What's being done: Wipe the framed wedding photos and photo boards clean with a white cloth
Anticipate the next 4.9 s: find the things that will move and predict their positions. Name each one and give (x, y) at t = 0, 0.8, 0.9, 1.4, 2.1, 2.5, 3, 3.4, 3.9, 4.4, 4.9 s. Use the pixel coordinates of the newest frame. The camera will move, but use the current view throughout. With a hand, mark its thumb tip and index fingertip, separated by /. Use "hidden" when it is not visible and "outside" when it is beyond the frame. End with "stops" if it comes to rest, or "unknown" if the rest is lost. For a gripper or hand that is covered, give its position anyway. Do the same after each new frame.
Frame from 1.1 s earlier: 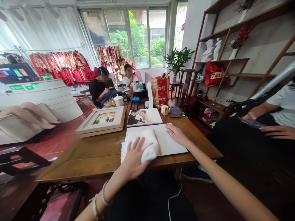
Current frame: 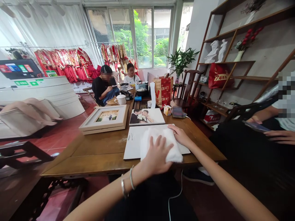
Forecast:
white cloth: (160, 145) (163, 141) (168, 152) (158, 132) (162, 145) (155, 130) (155, 148) (152, 129) (148, 147) (144, 129) (140, 153)
left hand: (172, 162)/(173, 144) (178, 156)/(175, 139) (185, 168)/(179, 146) (172, 140)/(167, 129) (176, 161)/(174, 144) (166, 137)/(165, 129) (164, 165)/(168, 147) (161, 135)/(160, 129) (156, 162)/(161, 144) (153, 136)/(153, 128) (146, 168)/(154, 149)

